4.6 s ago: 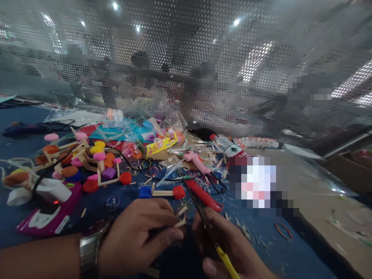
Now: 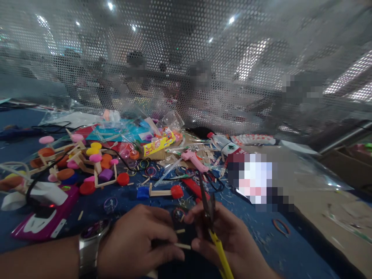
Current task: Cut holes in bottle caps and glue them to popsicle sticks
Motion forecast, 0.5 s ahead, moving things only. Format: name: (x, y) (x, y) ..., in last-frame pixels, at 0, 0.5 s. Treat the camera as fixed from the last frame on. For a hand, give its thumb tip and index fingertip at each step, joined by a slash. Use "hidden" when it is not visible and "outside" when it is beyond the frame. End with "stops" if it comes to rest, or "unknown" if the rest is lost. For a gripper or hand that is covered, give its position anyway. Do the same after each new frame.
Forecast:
yellow-handled scissors: (211, 229) (211, 244)
right hand: (187, 244)/(191, 221) (188, 249)/(194, 240)

